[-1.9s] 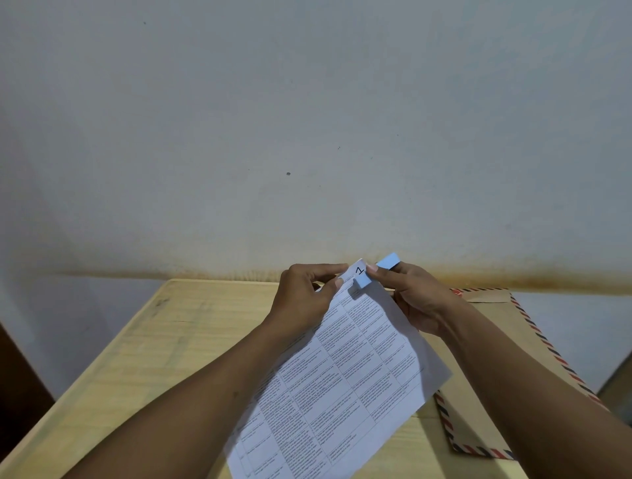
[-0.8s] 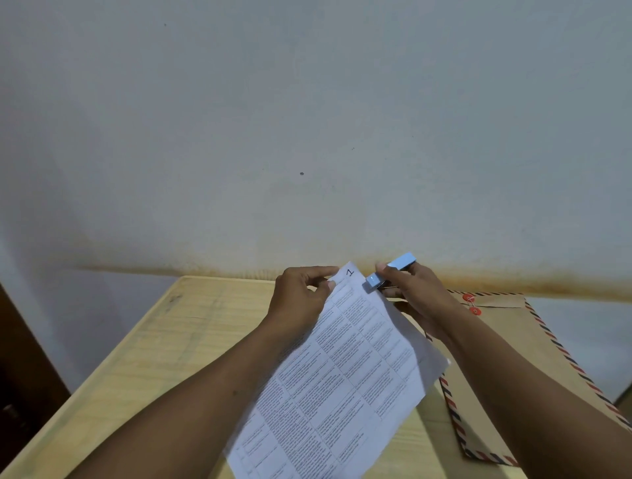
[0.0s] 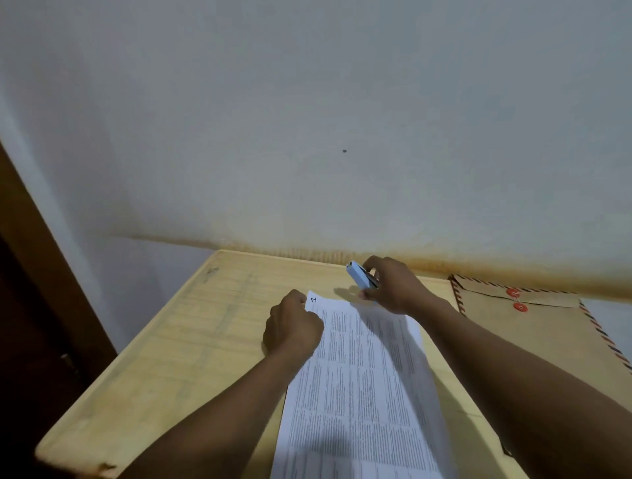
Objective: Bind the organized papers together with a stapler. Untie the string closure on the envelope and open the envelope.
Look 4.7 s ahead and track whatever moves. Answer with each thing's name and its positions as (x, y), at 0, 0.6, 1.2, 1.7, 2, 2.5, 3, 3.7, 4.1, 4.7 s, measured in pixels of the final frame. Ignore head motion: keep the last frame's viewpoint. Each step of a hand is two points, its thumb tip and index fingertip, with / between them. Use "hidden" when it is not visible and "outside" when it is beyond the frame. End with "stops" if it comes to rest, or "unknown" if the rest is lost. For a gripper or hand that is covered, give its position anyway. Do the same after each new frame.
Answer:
stack of printed papers: (357, 385) (351, 382) (343, 351) stops
light blue stapler: (361, 277) (358, 288) (376, 288) stops
brown string-tie envelope with striped border: (548, 360) (548, 360) (548, 360) (578, 376) (580, 382) (590, 434) (570, 418) (573, 422) (576, 429) (555, 406)
left hand: (301, 315)/(303, 300) (305, 308)/(301, 297) (372, 269)/(366, 256) (490, 314)/(480, 293) (497, 320)/(483, 309) (481, 335)/(467, 334) (483, 333)/(475, 323) stops
right hand: (359, 294)/(364, 270) (362, 299)/(358, 284) (459, 274)/(458, 265) (560, 344)/(561, 336) (554, 334)/(559, 329) (549, 347)/(549, 356) (510, 319)/(502, 316) (526, 342)/(538, 355) (524, 342)/(527, 351) (518, 286)/(510, 287)

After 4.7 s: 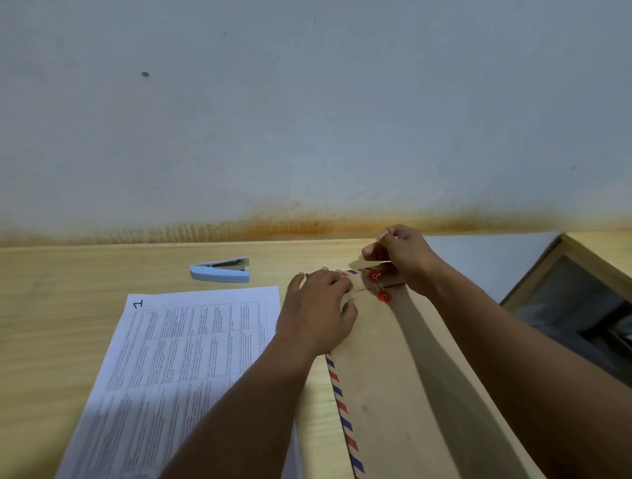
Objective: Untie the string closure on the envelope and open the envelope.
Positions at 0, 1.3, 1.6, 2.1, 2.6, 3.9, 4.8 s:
brown string-tie envelope with striped border: (415, 380) (415, 383) (416, 386) (417, 384) (419, 384) (421, 381) (464, 328)
left hand: (353, 295)/(350, 282) (346, 295)/(349, 279) (346, 295)/(349, 281) (347, 294)/(349, 281) (347, 294)/(350, 281) (345, 291)/(346, 267) (374, 199)/(362, 154)
right hand: (385, 239)/(378, 241) (364, 241)/(366, 249) (369, 253)/(376, 261) (392, 262)/(389, 264) (373, 270)/(372, 281) (398, 242)/(394, 230) (440, 166)/(424, 166)

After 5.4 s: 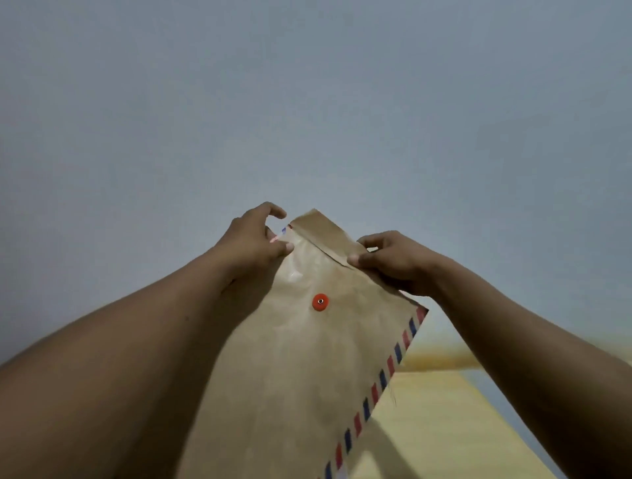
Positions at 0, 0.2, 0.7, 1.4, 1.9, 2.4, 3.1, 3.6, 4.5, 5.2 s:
brown string-tie envelope with striped border: (291, 360) (226, 373) (118, 460) (135, 434) (132, 434) (133, 439) (130, 443) (128, 442) (121, 455) (121, 449)
left hand: (293, 244)/(286, 217) (244, 262)/(236, 228) (232, 420)/(221, 402) (205, 425)/(212, 411) (197, 429)/(209, 411) (210, 447)/(217, 408) (199, 431)/(201, 406) (199, 431)/(195, 408) (205, 446)/(196, 418) (190, 442)/(184, 443)
right hand: (352, 260)/(347, 264) (297, 298)/(293, 300) (252, 392)/(232, 386) (243, 406)/(234, 396) (233, 413)/(224, 397) (232, 431)/(220, 412) (228, 431)/(222, 409) (221, 437)/(215, 413) (228, 445)/(219, 420) (228, 441)/(222, 424)

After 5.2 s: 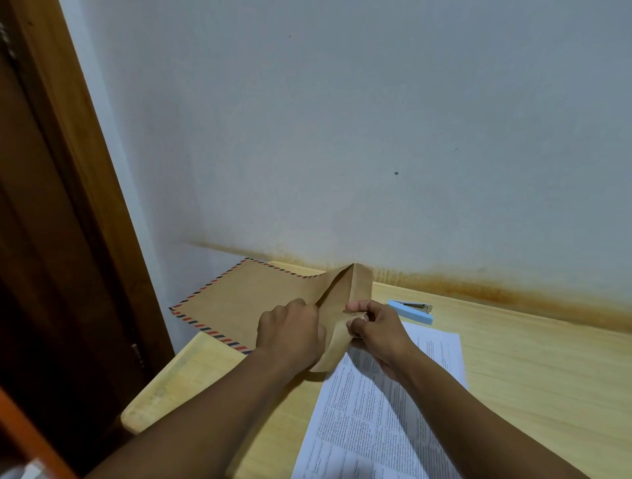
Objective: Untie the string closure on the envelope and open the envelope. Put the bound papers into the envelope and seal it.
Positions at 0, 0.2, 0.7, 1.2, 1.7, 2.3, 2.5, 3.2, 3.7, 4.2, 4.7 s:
stack of printed papers: (382, 407) (382, 407) (390, 405) (377, 409) (403, 407) (432, 376) (431, 380) (494, 292) (432, 299) (383, 297) (351, 313)
brown string-tie envelope with striped border: (267, 304) (268, 305) (254, 302) (261, 303) (264, 300) (261, 300) (260, 299) (258, 297) (261, 297) (257, 299) (263, 300)
left hand: (321, 316)/(314, 315) (337, 333)/(314, 309) (315, 337)/(291, 304) (329, 352)/(302, 304) (333, 346)/(308, 295) (330, 346)/(306, 293) (330, 345)/(307, 291) (334, 343)/(307, 291) (316, 333)/(309, 286) (333, 354)/(308, 297) (338, 359)/(314, 294)
right hand: (350, 326)/(346, 310) (352, 325)/(346, 309) (385, 340)/(386, 324) (412, 350)/(409, 335) (436, 341)/(434, 336) (499, 306)/(479, 310) (478, 346)/(464, 313) (565, 258)/(523, 231) (499, 288)/(479, 269) (449, 297)/(434, 277) (404, 316)/(391, 314)

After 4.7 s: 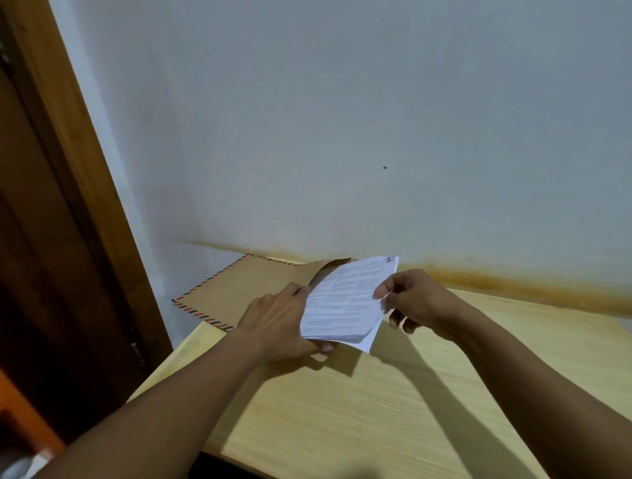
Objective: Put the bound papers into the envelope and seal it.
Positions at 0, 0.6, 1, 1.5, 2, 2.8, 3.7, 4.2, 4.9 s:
stack of printed papers: (344, 301) (318, 314) (319, 305) hidden hidden hidden hidden hidden hidden
brown string-tie envelope with striped border: (259, 291) (263, 295) (265, 296) (273, 314) (280, 323) (288, 322) (293, 326) (294, 328) (289, 324)
left hand: (333, 345)/(309, 285) (336, 355)/(315, 293) (337, 349)/(311, 300) (344, 364)/(326, 346) (329, 373)/(305, 350) (326, 381)/(295, 336) (331, 388)/(295, 341) (317, 392)/(294, 337) (326, 393)/(297, 339)
right hand: (394, 302)/(382, 301) (326, 301)/(338, 294) (340, 302)/(336, 326) (345, 325)/(360, 347) (336, 337)/(338, 346) (304, 358)/(309, 354) (345, 378)/(345, 378) (335, 387)/(338, 393) (304, 366)/(308, 362)

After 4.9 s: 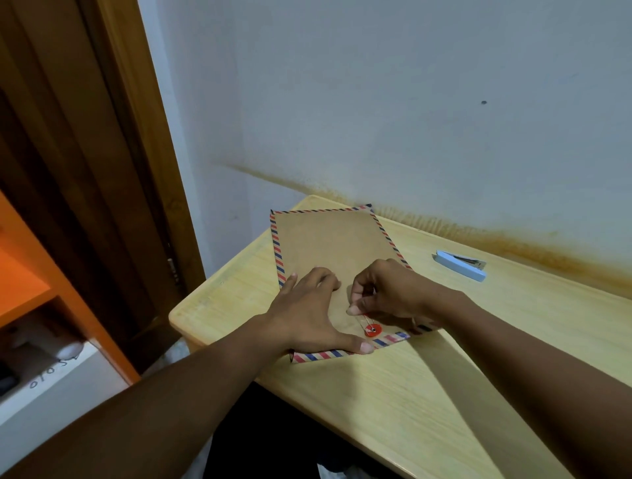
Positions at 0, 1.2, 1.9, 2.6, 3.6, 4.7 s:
brown string-tie envelope with striped border: (338, 267) (343, 272) (338, 265) (339, 268) (343, 271) (353, 254)
left hand: (373, 344)/(341, 283) (358, 338)/(338, 279) (360, 344)/(339, 279) (359, 344)/(340, 279) (360, 345)/(338, 280) (358, 320)/(351, 290)
right hand: (349, 313)/(354, 309) (391, 346)/(383, 350) (354, 306)/(357, 308) (377, 295)/(382, 302) (371, 336)/(369, 340) (435, 305)/(424, 291)

